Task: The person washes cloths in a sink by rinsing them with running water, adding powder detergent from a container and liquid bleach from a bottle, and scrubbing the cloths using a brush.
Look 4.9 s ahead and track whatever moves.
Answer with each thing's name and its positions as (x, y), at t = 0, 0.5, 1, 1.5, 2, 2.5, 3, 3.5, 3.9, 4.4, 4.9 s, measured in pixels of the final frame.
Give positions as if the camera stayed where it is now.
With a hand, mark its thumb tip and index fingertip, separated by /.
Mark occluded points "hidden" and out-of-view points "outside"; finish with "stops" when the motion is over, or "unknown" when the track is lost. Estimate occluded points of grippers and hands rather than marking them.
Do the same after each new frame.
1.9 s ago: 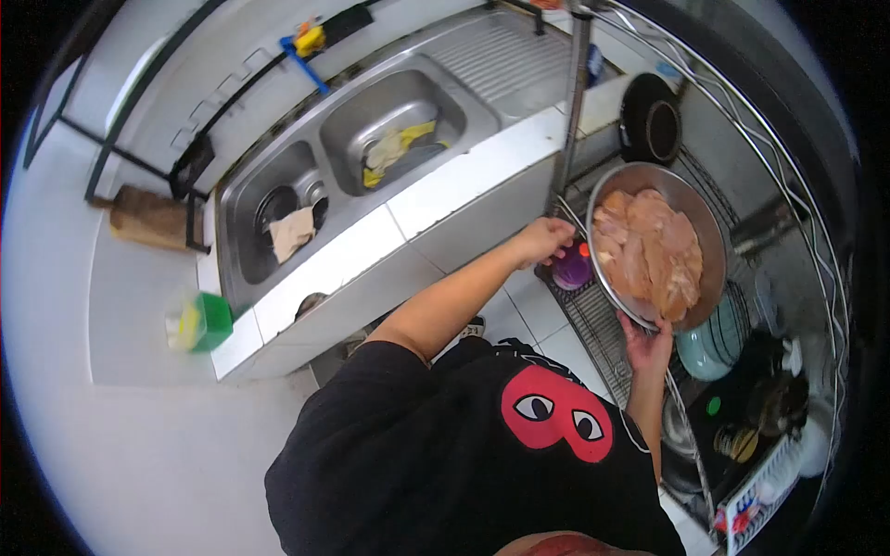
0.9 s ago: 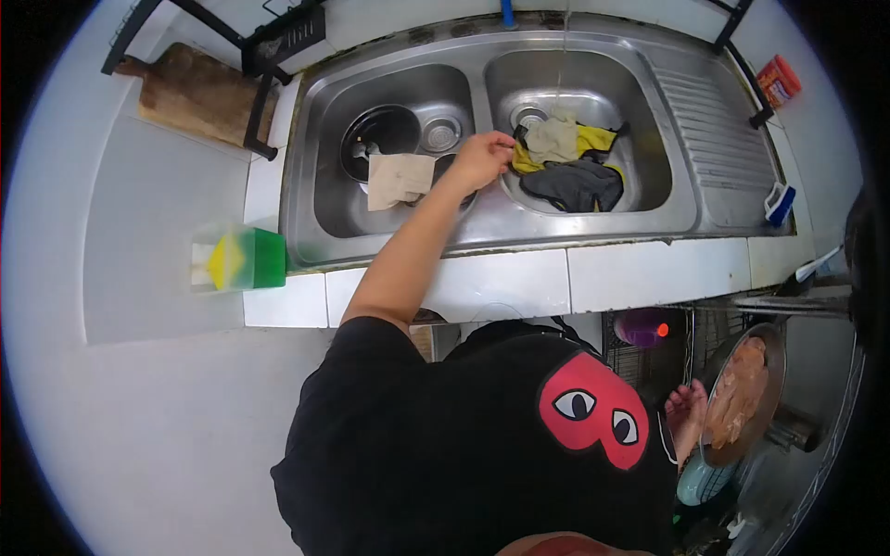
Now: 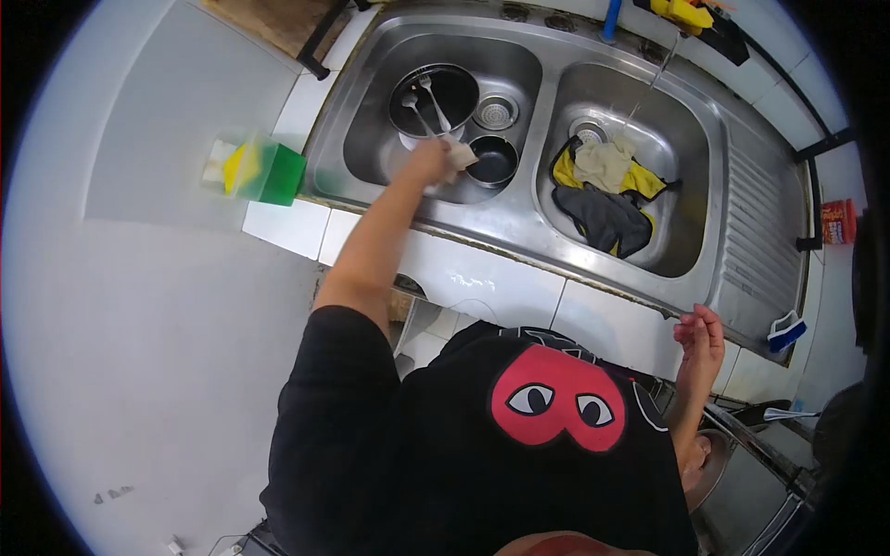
beige paper towel: (456, 158) (437, 126) (332, 291) (388, 314) (388, 314) hidden hidden hidden hidden hidden hidden
yellow and grey cloth: (604, 218) (604, 218) (604, 218) (604, 218) (604, 218) (604, 218) (604, 218) (619, 207) (640, 121) (645, 147) (628, 180)
left hand: (452, 172)/(449, 157) (430, 142)/(423, 132) (313, 299)/(307, 295) (346, 302)/(336, 302) (362, 143)/(362, 143) (630, 114)/(636, 118) (661, 112)/(660, 116) (613, 179)/(628, 173) (638, 106)/(623, 98) (655, 147)/(653, 128) (636, 184)/(635, 159)
right hand: (701, 320)/(696, 308) (694, 303)/(689, 291) (663, 283)/(657, 269) (670, 296)/(665, 282) (713, 216)/(704, 206) (652, 67)/(643, 67) (823, 166)/(824, 161) (842, 223)/(855, 228) unknown

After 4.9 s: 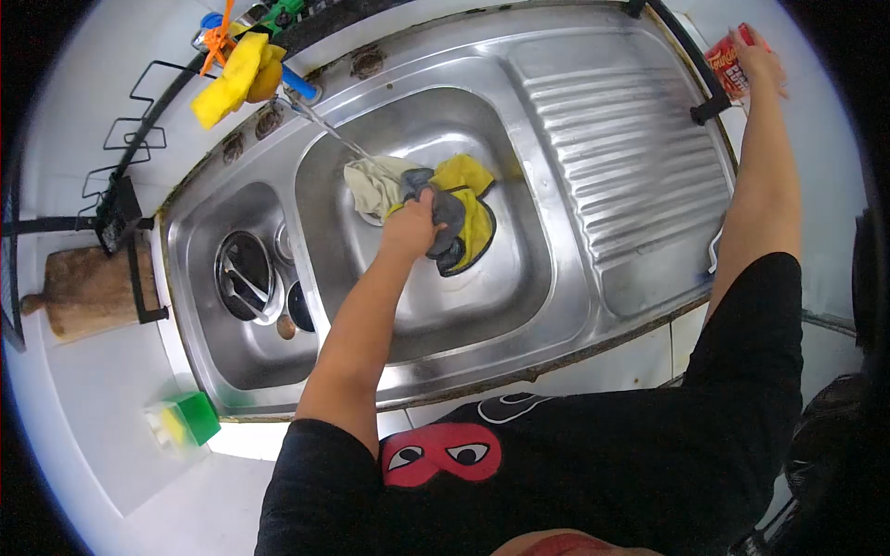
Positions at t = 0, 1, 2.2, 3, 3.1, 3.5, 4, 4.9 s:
white and blue scrub brush: (715, 250) (631, 208) (435, 282) (423, 217) (447, 240) (505, 237) (431, 217) (453, 234)
yellow and grey cloth: (439, 215) (437, 191) (340, 219) (277, 209) (311, 202) (411, 170) (409, 225) (401, 282)
beige cloth: (375, 186) (375, 186) (375, 186) (386, 218) (402, 254) (456, 282) stops
left hand: (442, 226)/(427, 196) (406, 214)/(402, 186) (301, 142)/(293, 139) (226, 177)/(231, 164) (261, 162)/(267, 146) (355, 186)/(349, 168) (401, 278)/(406, 260) (358, 304)/(354, 279)
right hand: (732, 28)/(751, 26) (615, 172)/(636, 141) (428, 293)/(396, 255) (397, 219)/(381, 195) (419, 259)/(396, 237) (477, 253)/(465, 228) (446, 240)/(427, 214) (495, 222)/(499, 203)

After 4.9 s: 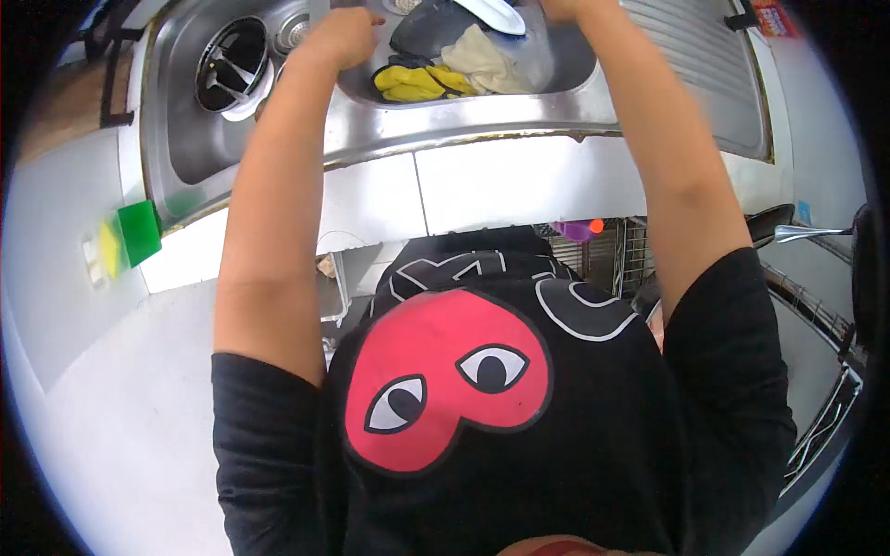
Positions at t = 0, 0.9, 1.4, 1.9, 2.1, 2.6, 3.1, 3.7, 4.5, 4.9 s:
white and blue scrub brush: (492, 13) outside outside (419, 33) outside outside outside outside outside outside
yellow and grey cloth: (434, 28) (443, 2) (437, 6) outside outside outside outside outside (469, 2) outside
left hand: (378, 40)/(378, 22) (424, 65)/(408, 43) (432, 77)/(411, 52) (432, 82)/(413, 53) (429, 70)/(411, 52) (437, 47)/(427, 51) outside/(418, 1) outside (407, 12)/(397, 17) (413, 30)/(406, 30)
right hand: (542, 7)/outside (469, 6)/outside outside (441, 33)/(451, 11) outside (502, 2)/outside (503, 3)/outside outside (506, 5)/outside outside

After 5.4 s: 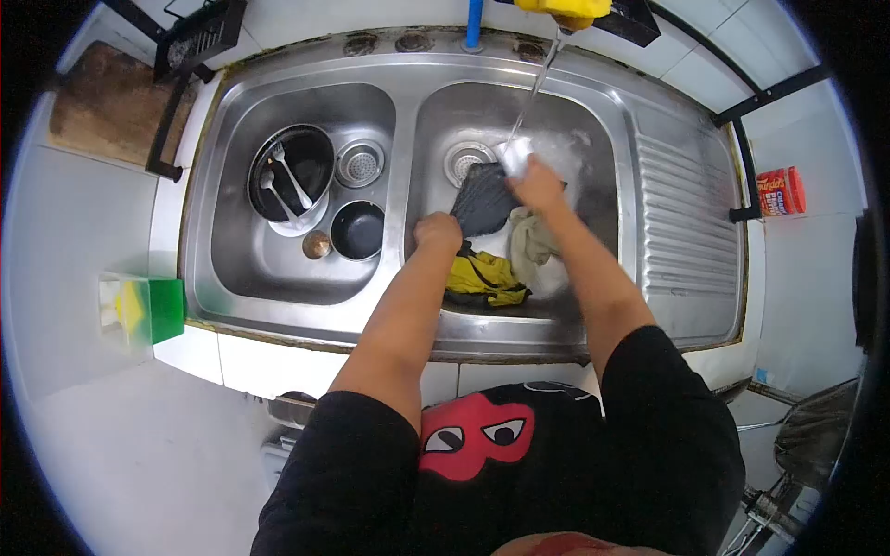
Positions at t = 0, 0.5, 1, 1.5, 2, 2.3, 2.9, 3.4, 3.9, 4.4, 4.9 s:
white and blue scrub brush: (516, 157) (473, 199) (555, 247) (584, 239) (537, 160) (498, 189) (544, 157) (565, 188) (517, 167) (529, 159) (566, 204)
yellow and grey cloth: (487, 197) (509, 186) (513, 190) (513, 209) (508, 211) (500, 211) (510, 204) (512, 191) (486, 208) (491, 205) (475, 140)
left hand: (447, 230)/(443, 228) (447, 231)/(443, 230) (507, 144)/(497, 139) (483, 255)/(492, 248) (481, 289)/(476, 259) (478, 290)/(466, 264) (477, 261)/(465, 249) (472, 176)/(464, 176) (450, 241)/(443, 236) (450, 245)/(445, 240) (458, 117)/(448, 110)
right hand: (503, 189)/(519, 174) (493, 206)/(508, 186) (547, 259)/(563, 238) (575, 251)/(586, 231) (526, 185)/(541, 167) (504, 209)/(514, 189) (535, 179)/(552, 168) (551, 204)/(571, 197) (513, 191)/(529, 175) (525, 181)/(540, 168) (567, 235)/(575, 220)

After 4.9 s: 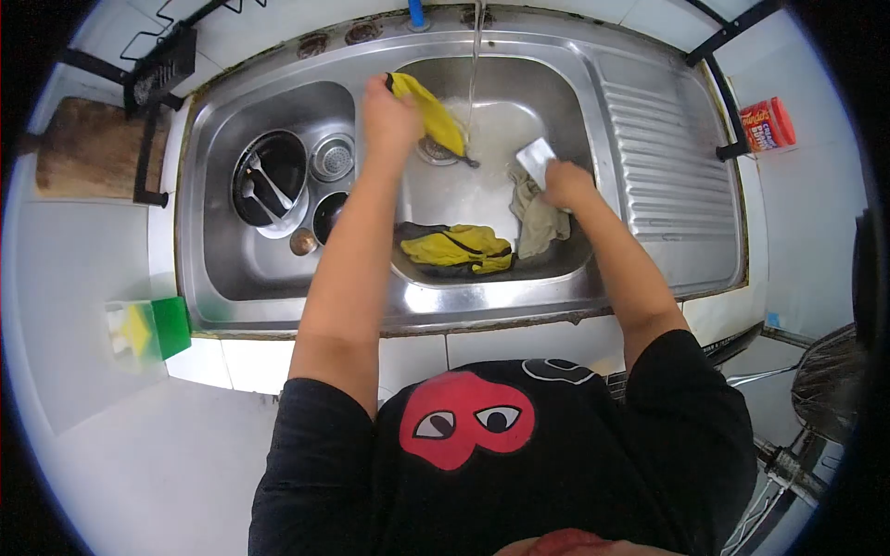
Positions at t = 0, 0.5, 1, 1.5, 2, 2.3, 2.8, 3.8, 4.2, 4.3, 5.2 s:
white and blue scrub brush: (538, 163) (527, 99) (555, 102) (581, 131) (451, 156) (427, 176) (461, 135) (459, 159) (483, 115) (435, 171) (503, 157)
beige cloth: (537, 215) (513, 160) (487, 132) (491, 115) (462, 146) (462, 134) (455, 155) (483, 159) (466, 175) (489, 150) (518, 194)
left hand: (407, 95)/(398, 90) (511, 179)/(501, 168) (492, 102)/(472, 94) (470, 109)/(461, 85) (430, 225)/(425, 212) (433, 227)/(433, 216) (431, 229)/(431, 211) (432, 206)/(422, 195) (430, 218)/(426, 214) (430, 219)/(428, 215) (443, 244)/(442, 228)
right hand: (544, 193)/(551, 177) (532, 127)/(538, 114) (549, 109)/(553, 111) (574, 132)/(577, 130) (465, 173)/(473, 153) (443, 179)/(449, 156) (464, 158)/(473, 139) (458, 177)/(473, 146) (468, 139)/(488, 122) (448, 172)/(462, 148) (519, 180)/(518, 162)

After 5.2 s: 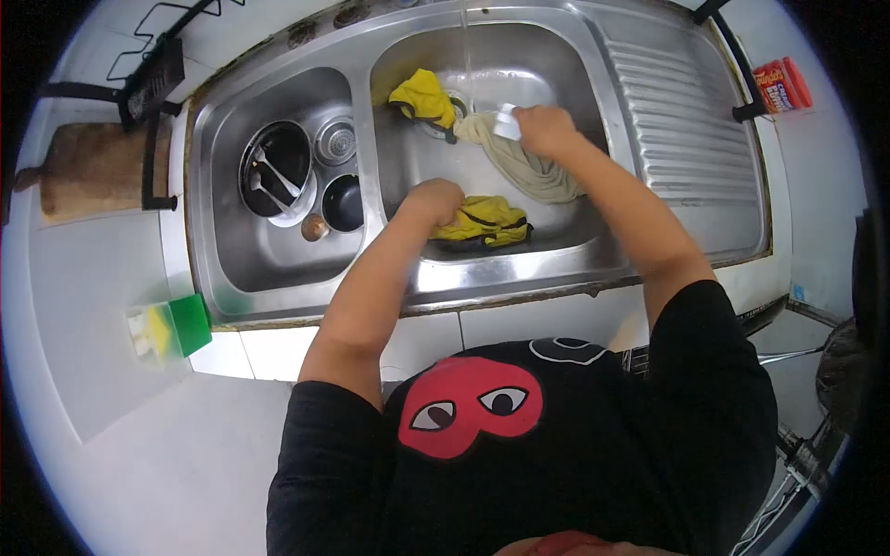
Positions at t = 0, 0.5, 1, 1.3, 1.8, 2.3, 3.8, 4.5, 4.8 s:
white and blue scrub brush: (509, 125) (526, 182) (531, 201) (481, 124) (452, 153) (480, 98) (466, 139) (526, 129) (463, 170)
yellow and grey cloth: (480, 221) (428, 108) (497, 104) (491, 116) (484, 114) (476, 128) (493, 144) (489, 160) (494, 154)
beige cloth: (528, 163) (529, 209) stops
left hand: (454, 219)/(452, 203) (448, 54)/(447, 46) (452, 137)/(440, 115) (479, 200)/(467, 172) (472, 217)/(461, 186) (467, 214)/(453, 183) (473, 239)/(457, 229) (480, 213)/(471, 189) (477, 230)/(463, 216)
right hand: (528, 148)/(526, 129) (535, 205)/(525, 183) (545, 220)/(531, 194) (481, 150)/(490, 128) (468, 150)/(477, 123) (480, 125)/(493, 106) (471, 142)/(483, 118) (527, 149)/(544, 123) (471, 178)/(476, 142)

